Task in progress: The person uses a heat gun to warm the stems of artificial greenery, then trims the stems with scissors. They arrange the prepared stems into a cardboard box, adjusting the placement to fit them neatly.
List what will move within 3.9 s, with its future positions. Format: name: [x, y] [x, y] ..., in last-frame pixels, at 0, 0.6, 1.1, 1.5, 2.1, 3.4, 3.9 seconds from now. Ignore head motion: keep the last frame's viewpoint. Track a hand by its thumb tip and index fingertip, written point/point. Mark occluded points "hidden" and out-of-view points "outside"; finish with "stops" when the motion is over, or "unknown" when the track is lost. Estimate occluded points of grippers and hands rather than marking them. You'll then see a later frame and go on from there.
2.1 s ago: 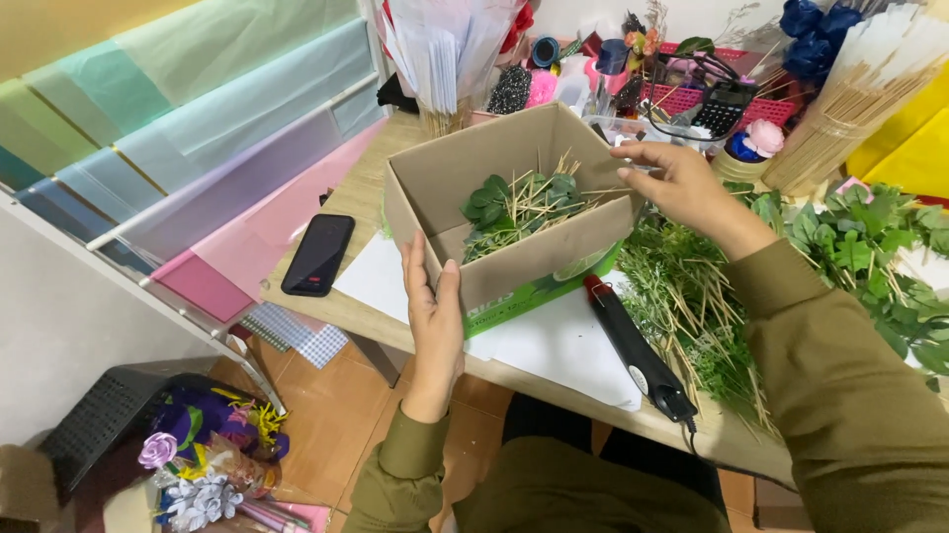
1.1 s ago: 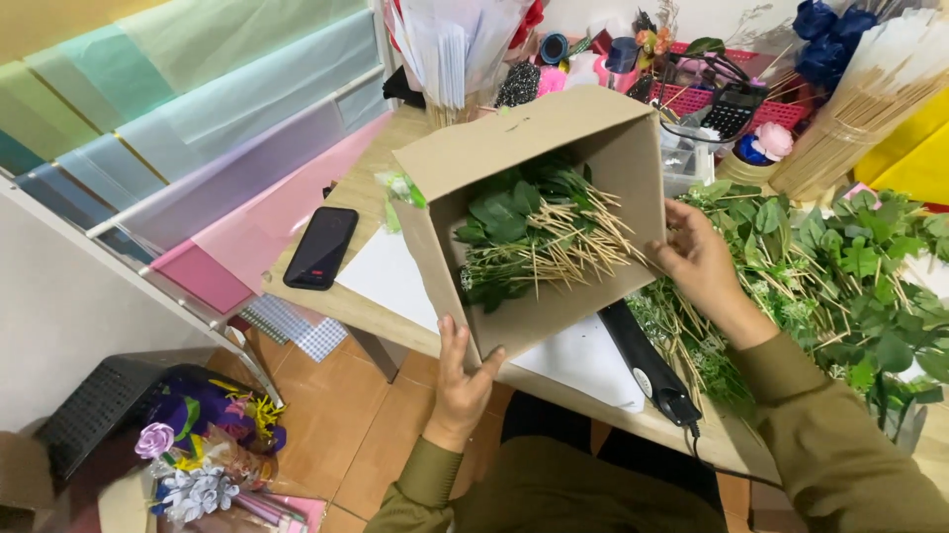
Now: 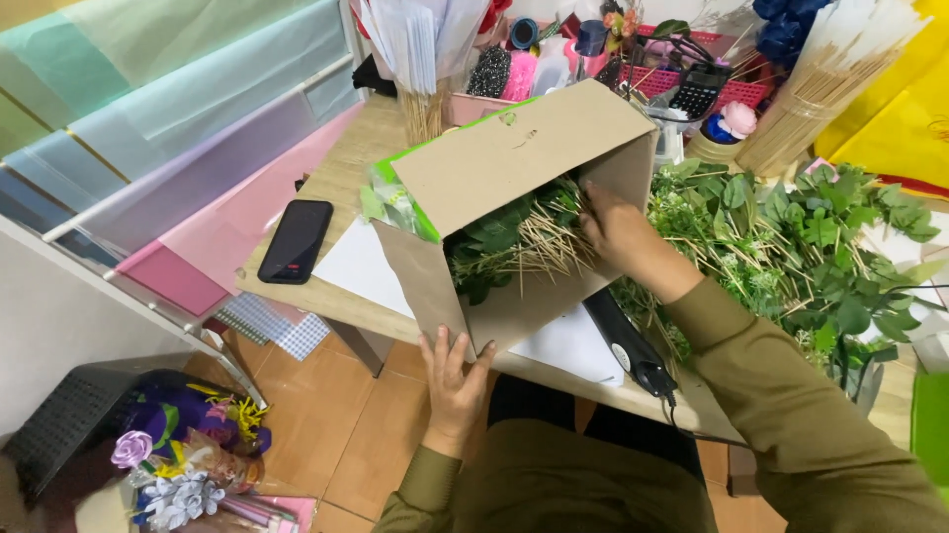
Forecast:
cardboard box with green print: [522, 215] [508, 205] [492, 189] [495, 198] [480, 199] [508, 198] [508, 198]
bunch of artificial leaves on wooden picks: [522, 237] [515, 217] [515, 217] [515, 217] [515, 217] [494, 234] [495, 232]
black heat gun: [629, 341] [629, 341] [608, 305] [626, 296] [634, 307] stops
left hand: [481, 351]/[492, 345] [450, 325]/[454, 322] [428, 309]/[438, 302] [426, 318]/[433, 306] [437, 340]/[435, 299] [483, 280]/[451, 269] [494, 260]/[469, 264]
right hand: [582, 217]/[585, 181] [602, 226]/[612, 225] [590, 326]/[600, 304] [618, 334]/[610, 304] [734, 288]/[714, 283] [550, 209]/[553, 202] [550, 207]/[572, 198]

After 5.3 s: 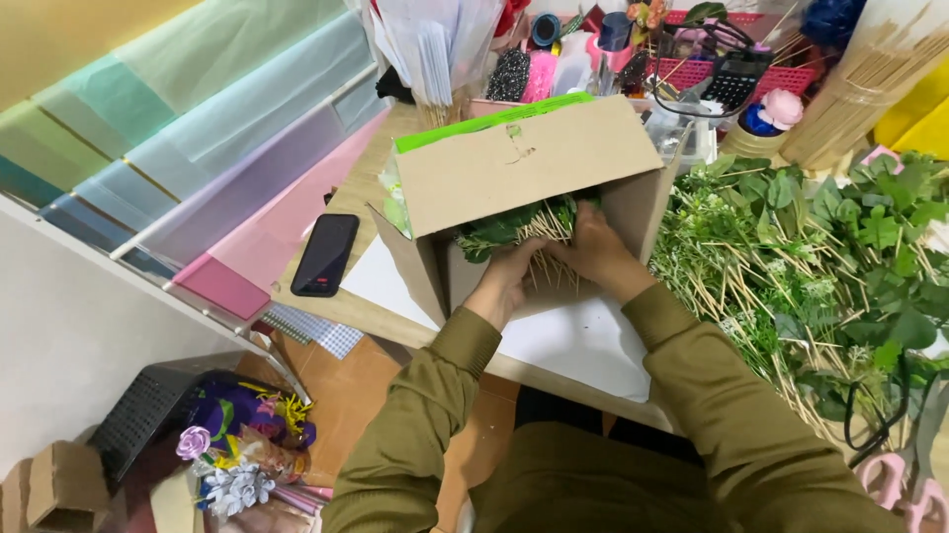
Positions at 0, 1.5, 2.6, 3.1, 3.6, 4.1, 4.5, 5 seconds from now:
left hand: [546, 235]/[527, 252] [555, 218]/[502, 242] [550, 232]/[507, 243] [560, 225]/[508, 242] [554, 228]/[511, 234] [565, 225]/[518, 235] [563, 228]/[520, 237] [569, 214]/[514, 241]
right hand: [545, 242]/[580, 212] [540, 258]/[558, 207] [540, 259]/[552, 203] [542, 250]/[559, 200] [539, 249]/[559, 202] [549, 248]/[570, 197] [549, 247]/[569, 202] [547, 246]/[564, 204]

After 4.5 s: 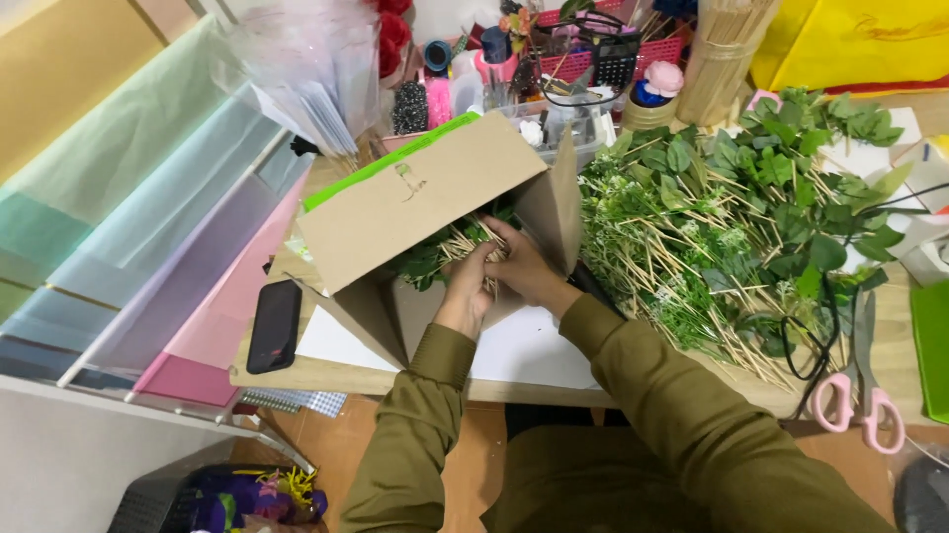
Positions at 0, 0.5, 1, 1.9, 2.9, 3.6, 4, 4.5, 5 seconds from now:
cardboard box with green print: [442, 231] [442, 231] [442, 231] [442, 231] [434, 233] [429, 224] [411, 217] [413, 157] [433, 181]
bunch of artificial leaves on wooden picks: [457, 247] [452, 245] [454, 247] [459, 248] [458, 253] [443, 218] [440, 238] [449, 220] [460, 226]
left hand: [491, 241]/[458, 259] [490, 228]/[451, 265] [491, 233]/[454, 265] [489, 245]/[457, 271] [498, 287]/[463, 289] [478, 270]/[453, 265] [486, 271]/[428, 312] [466, 279]/[467, 271] [446, 279]/[446, 272]
right hand: [478, 265]/[487, 216] [476, 264]/[482, 220] [494, 274]/[491, 221] [509, 267]/[494, 231] [537, 212]/[547, 154] [532, 179]/[524, 136] [529, 172]/[523, 128] [523, 109]/[508, 88] [512, 116]/[505, 111]

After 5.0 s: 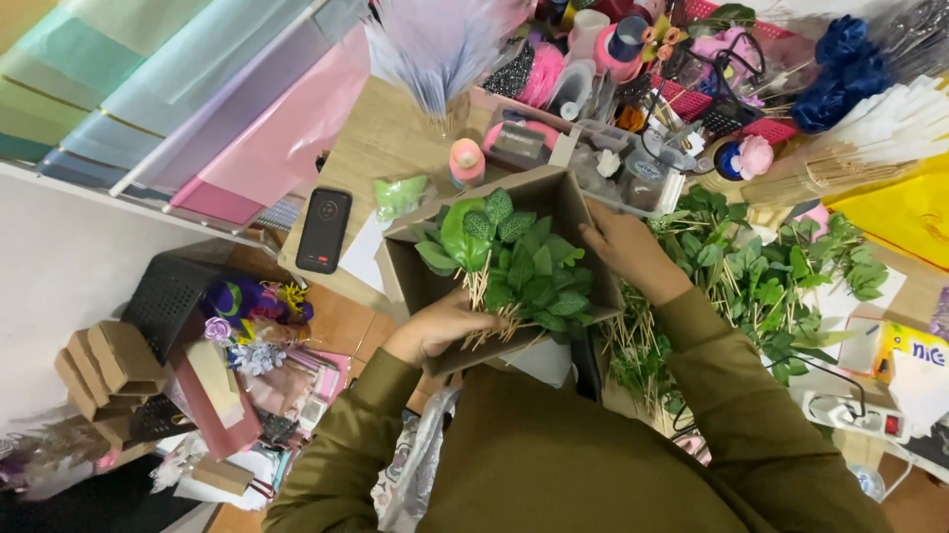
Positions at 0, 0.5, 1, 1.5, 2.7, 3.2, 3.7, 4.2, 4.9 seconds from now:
cardboard box with green print: [501, 271] [488, 256] [481, 257] [478, 259] [487, 246] [489, 245] [489, 249] [492, 248] [486, 255]
bunch of artificial leaves on wooden picks: [504, 266] [492, 248] [487, 220] [492, 226] [513, 244] [513, 249] [510, 248] stops
left hand: [480, 316]/[480, 293] [492, 310]/[493, 277] [514, 281]/[503, 255] [476, 294]/[468, 263] [482, 290]/[486, 249] [486, 291]/[481, 248] [488, 297]/[481, 272] [475, 297]/[471, 253] [476, 284]/[470, 263]
right hand: [583, 223]/[581, 197] [553, 207]/[551, 179] [606, 259]/[594, 250] [590, 282]/[582, 270] [593, 276]/[583, 263] [593, 274]/[582, 260] [591, 275]/[580, 262] [577, 281]/[566, 265] [458, 303]/[472, 303]

